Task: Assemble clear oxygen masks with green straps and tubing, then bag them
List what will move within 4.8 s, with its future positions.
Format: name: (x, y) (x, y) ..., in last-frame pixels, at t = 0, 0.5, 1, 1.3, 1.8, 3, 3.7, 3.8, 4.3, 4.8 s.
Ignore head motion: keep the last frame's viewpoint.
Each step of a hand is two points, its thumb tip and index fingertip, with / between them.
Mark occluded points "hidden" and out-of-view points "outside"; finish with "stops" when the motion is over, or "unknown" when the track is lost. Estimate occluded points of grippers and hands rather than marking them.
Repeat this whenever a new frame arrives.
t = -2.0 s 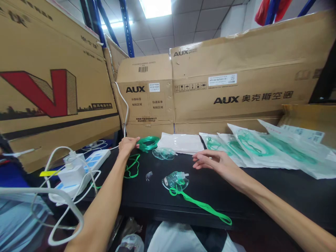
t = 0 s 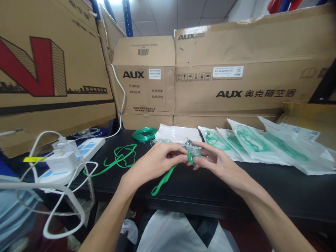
clear oxygen mask: (193, 151) (191, 161) (195, 170) (193, 165) (197, 161) (205, 159) (212, 155) stops
green elastic strap: (167, 176) (188, 162) (188, 170) (188, 166) (186, 165) (198, 167) (201, 178) (197, 184) (194, 186) (195, 191)
left hand: (189, 157)/(191, 163) (190, 157)/(190, 163) (192, 161)/(195, 167) (193, 156)/(192, 160) (194, 160)/(193, 163) (199, 160)/(198, 163) (204, 157)/(202, 158) (206, 161)/(203, 161) (200, 160)/(199, 164) (197, 160)/(197, 164)
right hand: (193, 158)/(188, 143) (195, 160)/(186, 145) (194, 151)/(189, 145) (200, 145)/(192, 140) (192, 166)/(189, 142) (201, 167)/(191, 144) (209, 161)/(199, 144) (207, 162)/(198, 144) (206, 161)/(199, 149) (205, 160)/(200, 148)

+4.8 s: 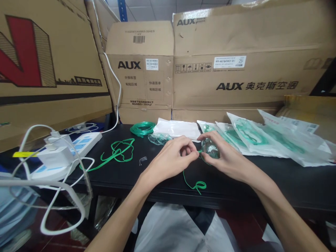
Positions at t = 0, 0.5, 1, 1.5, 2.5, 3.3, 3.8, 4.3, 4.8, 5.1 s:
clear oxygen mask: (210, 149) (209, 150) (223, 142) (213, 169) (216, 159) (215, 158) (213, 160) (200, 160) (197, 143) (200, 141)
green elastic strap: (193, 183) (191, 183) (185, 183) (188, 179) (195, 150) (141, 134) (124, 148) stops
left hand: (196, 154)/(196, 157) (199, 153)/(197, 155) (195, 158)/(195, 161) (179, 175)/(189, 174) (195, 152)/(196, 154) (143, 117)/(145, 123) (128, 134)/(119, 128) (205, 151)/(205, 158) (197, 136)/(203, 143) (197, 138)/(203, 140)
right hand: (204, 153)/(199, 142) (203, 154)/(197, 143) (216, 145)/(212, 136) (201, 175)/(201, 173) (196, 154)/(199, 149) (196, 150)/(194, 146) (194, 155)/(191, 149) (186, 169)/(188, 133) (200, 145)/(195, 137) (202, 143)/(197, 133)

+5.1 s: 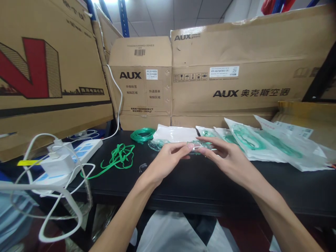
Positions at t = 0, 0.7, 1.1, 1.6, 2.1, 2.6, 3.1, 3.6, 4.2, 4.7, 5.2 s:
clear oxygen mask: (198, 148) (196, 152) (197, 152) (198, 153) (200, 155) (200, 158) (201, 156) (203, 159) (199, 164) (195, 167) (186, 154)
metal nose clip: (196, 148) (194, 149) (196, 147) (196, 145) (197, 145) (196, 152) (192, 157) (190, 159) (147, 166) (144, 168) hidden
left hand: (195, 145)/(201, 147) (194, 149)/(200, 148) (195, 148)/(194, 145) (196, 149)/(198, 153) (197, 150)/(199, 153) (198, 156)/(201, 149) (198, 164)/(199, 151) (197, 167)/(195, 162) (156, 175)/(158, 162) (150, 174)/(154, 162) (154, 154)/(157, 147)
right hand: (200, 149)/(196, 139) (199, 150)/(194, 143) (199, 149)/(194, 139) (198, 149)/(194, 141) (198, 150)/(193, 142) (198, 152)/(192, 145) (200, 162)/(195, 149) (198, 160)/(198, 156) (197, 164)/(197, 157) (194, 169)/(192, 159) (187, 158)/(188, 151)

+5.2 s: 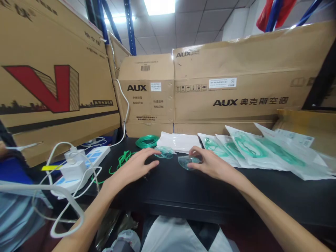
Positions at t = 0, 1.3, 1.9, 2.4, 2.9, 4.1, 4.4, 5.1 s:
clear oxygen mask: (188, 162) hidden hidden (169, 153) stops
white and clear plastic bag: (292, 149) (292, 149) (292, 149) (279, 144) (277, 126) (175, 143) (183, 147) (187, 144)
coil of green tubing: (284, 152) (284, 152) (284, 152) (274, 146) (278, 131) (178, 141) (187, 145) (218, 148)
clear oxygen mask with green strap: hidden hidden hidden hidden hidden (170, 140) (176, 142) (199, 146)
left hand: (158, 161)/(161, 154) (161, 151)/(165, 142) (197, 155)/(198, 149) (201, 166)/(205, 163) (201, 167)/(205, 163) (182, 145)/(181, 141) (190, 149)/(188, 143) (157, 137)/(161, 137)
right hand: (188, 165)/(190, 158) (156, 162)/(149, 159) unknown

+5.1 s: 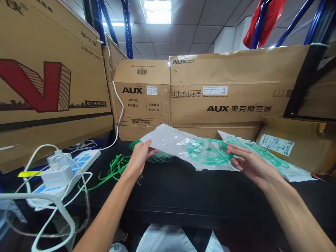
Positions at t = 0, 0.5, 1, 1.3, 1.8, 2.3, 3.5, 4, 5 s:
white and clear plastic bag: (184, 147) (178, 145) (178, 145) (178, 146) (175, 146) stops
coil of green tubing: (213, 152) (235, 145) (222, 156) (206, 175) (201, 177) (201, 187) (199, 187) (200, 186) (199, 184)
clear oxygen mask with green strap: (194, 150) (211, 148) (202, 155) (184, 177) (183, 172) (185, 179) (185, 182) (188, 181) (176, 176)
left hand: (153, 140)/(157, 140) (164, 140)/(159, 130) (177, 149)/(175, 147) (182, 155)/(173, 148) (181, 140)/(175, 139) (192, 166)/(188, 172) (192, 179)/(187, 186) (188, 183)/(186, 184) (184, 176)/(180, 177)
right hand: (227, 148)/(224, 144) (253, 141)/(251, 135) (238, 147)/(231, 139) (218, 160)/(210, 152) (210, 161)/(208, 161) (193, 170)/(190, 172) (200, 176)/(190, 182) (198, 177)/(186, 182) (191, 178)/(186, 176)

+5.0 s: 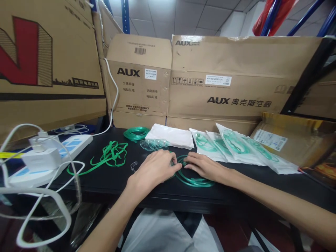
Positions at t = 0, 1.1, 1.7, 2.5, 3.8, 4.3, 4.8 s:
coil of green tubing: (194, 173) (200, 173) (205, 167) (206, 174) (140, 131) stops
clear oxygen mask with green strap: (173, 165) hidden hidden hidden (163, 169) (177, 160) (188, 158)
left hand: (180, 165)/(176, 166) (191, 163)/(187, 156) (185, 153)/(184, 152) (192, 155)/(194, 147) (143, 128)/(140, 126) (177, 154)/(174, 164) (186, 158)/(184, 171)
right hand: (187, 167)/(182, 165) (224, 171)/(215, 174) (228, 164)/(215, 170) (211, 151)/(207, 138) (202, 146)/(195, 149) (174, 171)/(173, 151) (189, 152)/(187, 154)

